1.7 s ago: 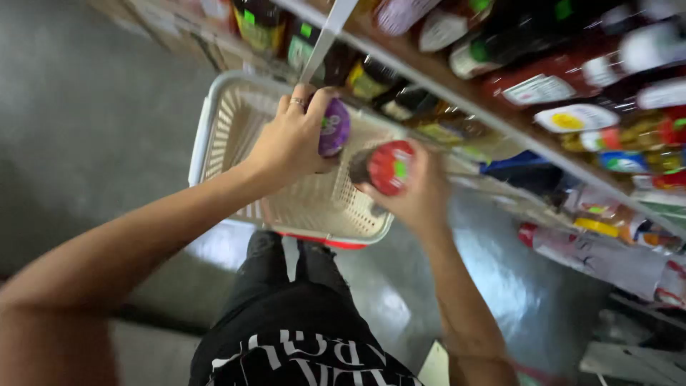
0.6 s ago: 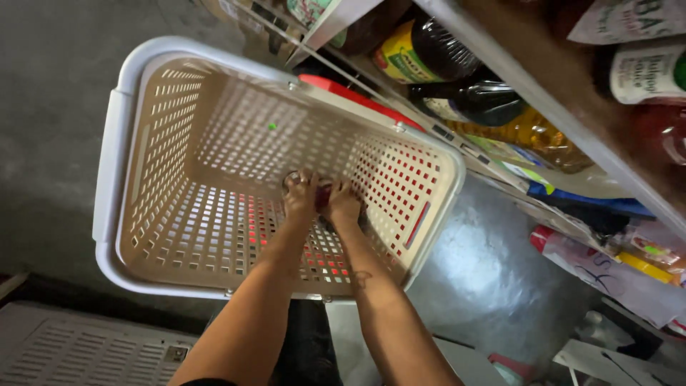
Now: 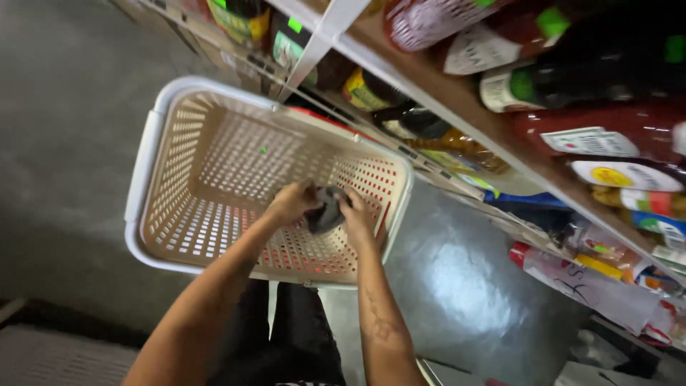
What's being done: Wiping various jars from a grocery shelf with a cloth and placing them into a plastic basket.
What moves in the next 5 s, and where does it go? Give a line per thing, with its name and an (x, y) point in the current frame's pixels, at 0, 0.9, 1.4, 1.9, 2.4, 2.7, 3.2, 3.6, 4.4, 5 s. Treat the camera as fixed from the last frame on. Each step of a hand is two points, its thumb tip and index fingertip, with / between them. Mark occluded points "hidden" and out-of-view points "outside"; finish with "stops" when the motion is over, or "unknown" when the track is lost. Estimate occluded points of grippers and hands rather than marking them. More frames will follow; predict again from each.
gray cloth: (325, 210) (345, 124) hidden hidden hidden hidden hidden hidden hidden hidden
left hand: (324, 205)/(319, 196) (324, 141)/(325, 103) (455, 169)/(545, 137) unknown
right hand: (339, 195)/(337, 185) (359, 151)/(370, 117) (504, 159)/(517, 130) unknown

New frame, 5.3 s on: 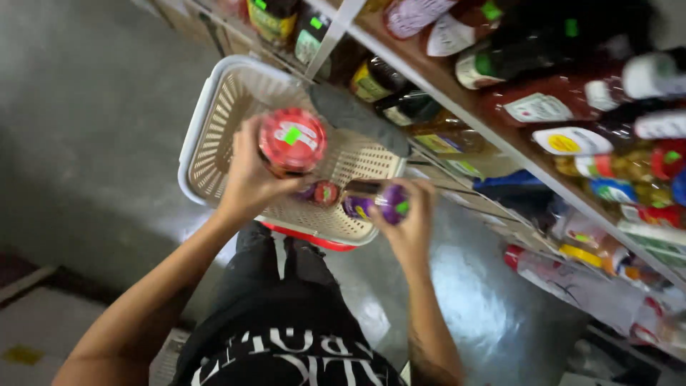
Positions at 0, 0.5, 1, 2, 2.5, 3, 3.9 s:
red-lidded Goober jar: (290, 143) (295, 154) (310, 168) (295, 151) stops
purple-lidded Goober jar: (378, 203) (330, 168) (322, 172) (319, 161) stops
left hand: (306, 176)/(269, 114) (305, 169)/(280, 136) (308, 177)/(302, 149) (318, 141)/(311, 129) unknown
right hand: (371, 209)/(397, 183) (318, 174)/(337, 156) (320, 186)/(329, 161) (358, 122)/(356, 110) unknown

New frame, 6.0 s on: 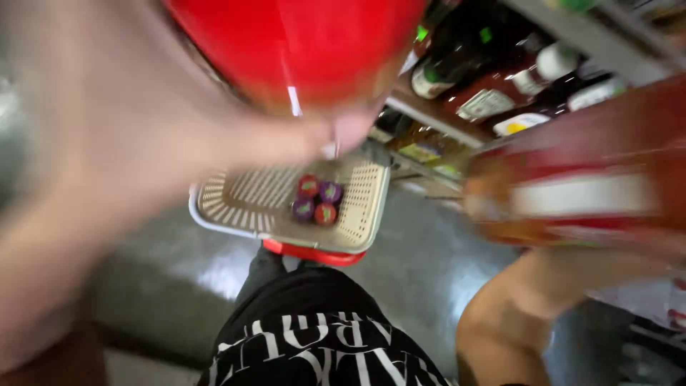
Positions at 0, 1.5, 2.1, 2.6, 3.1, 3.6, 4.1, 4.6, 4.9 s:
gray cloth: (375, 153) (375, 153) (308, 81) outside outside outside hidden (603, 112) (359, 118)
red-lidded Biscoff jar: (579, 182) (332, 200) (336, 195) stops
red-lidded Biscoff jar: (295, 59) (308, 204) (327, 191) stops
left hand: (344, 158)/(327, 42) (314, 224)/(304, 184) (311, 171)/(304, 136) outside unknown
right hand: (423, 169)/(494, 129) (339, 192)/(353, 172) (361, 147)/(366, 142) outside unknown

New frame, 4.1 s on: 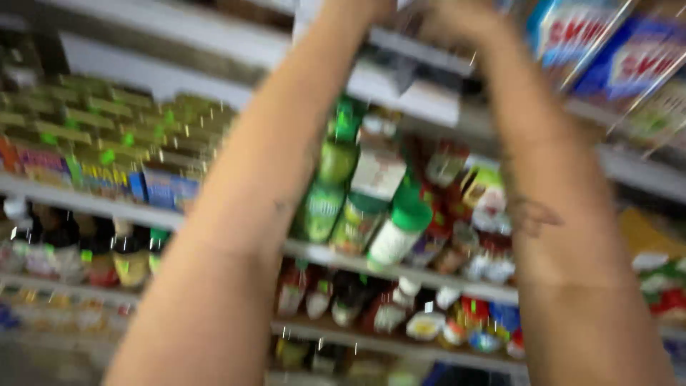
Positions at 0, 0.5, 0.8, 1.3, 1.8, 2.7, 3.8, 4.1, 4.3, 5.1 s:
gray cloth: (405, 54) (443, 302) outside outside outside (357, 342) (325, 348) (320, 361) (272, 365) outside
red-lidded Biscoff jar: outside outside outside hidden hidden (282, 354) (270, 335) (265, 335) (274, 322) (305, 334)
right hand: (407, 54)/(386, 43) (431, 318)/(415, 303) outside/(321, 379) outside outside (354, 360)/(351, 346) (339, 351)/(339, 331) (333, 357)/(332, 330) (287, 341)/(304, 301) (333, 351)/(339, 330)

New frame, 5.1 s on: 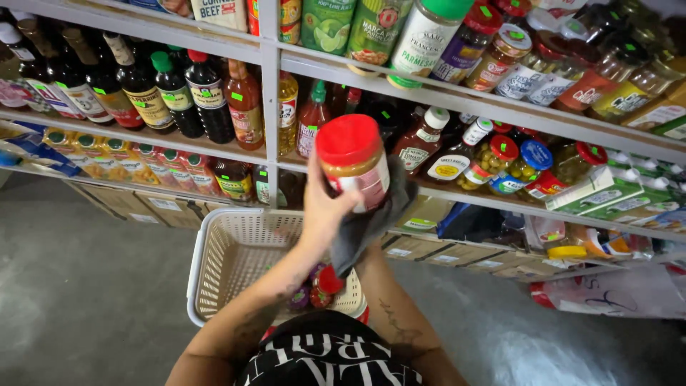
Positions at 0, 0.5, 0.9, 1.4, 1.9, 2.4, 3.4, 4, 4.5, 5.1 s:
gray cloth: (373, 220) (337, 186) (330, 233) (376, 161) (372, 186) (331, 192) (394, 213) (370, 145) (375, 191) (371, 124)
red-lidded Biscoff jar: (354, 163) (316, 152) (328, 161) (346, 179) (345, 179) (352, 178) (366, 174) (346, 183) (354, 186) (336, 170)
left hand: (358, 186)/(319, 139) (316, 166)/(324, 145) (346, 190)/(311, 142) (357, 202)/(336, 152) (356, 207)/(332, 157) (354, 204)/(337, 167) (349, 182)/(342, 139) (348, 183)/(342, 155) (373, 213)/(338, 160) (352, 177)/(326, 147)
right hand: (373, 187)/(377, 169) (369, 188)/(370, 162) (370, 200)/(348, 183) (380, 183)/(381, 168) (390, 158)/(390, 154) (333, 175)/(334, 152) (397, 175)/(372, 159) (373, 150)/(388, 118) (348, 156)/(346, 143) (384, 139)/(375, 111)

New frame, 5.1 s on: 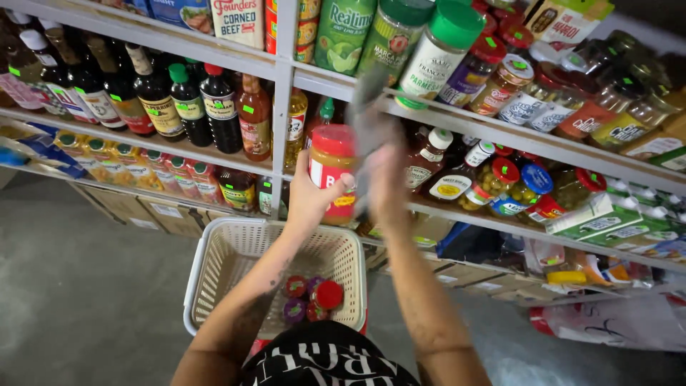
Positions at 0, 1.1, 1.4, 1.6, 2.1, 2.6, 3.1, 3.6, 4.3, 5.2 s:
gray cloth: (368, 129) (370, 170) (359, 159) (386, 185) (370, 178) (367, 197) (437, 125) outside outside hidden
red-lidded Biscoff jar: (333, 174) (329, 163) (329, 173) (349, 175) (339, 165) (342, 160) outside outside outside outside
left hand: (349, 181)/(324, 152) (309, 162)/(318, 143) (327, 168)/(329, 148) (341, 172)/(332, 143) (336, 156)/(333, 141) (341, 156)/(333, 135) (439, 60)/outside outside outside outside
right hand: (380, 143)/(372, 116) (380, 177)/(365, 156) (359, 168)/(371, 134) (385, 159)/(372, 142) (371, 173)/(366, 158) (375, 162)/(369, 147) (403, 67)/outside outside outside outside

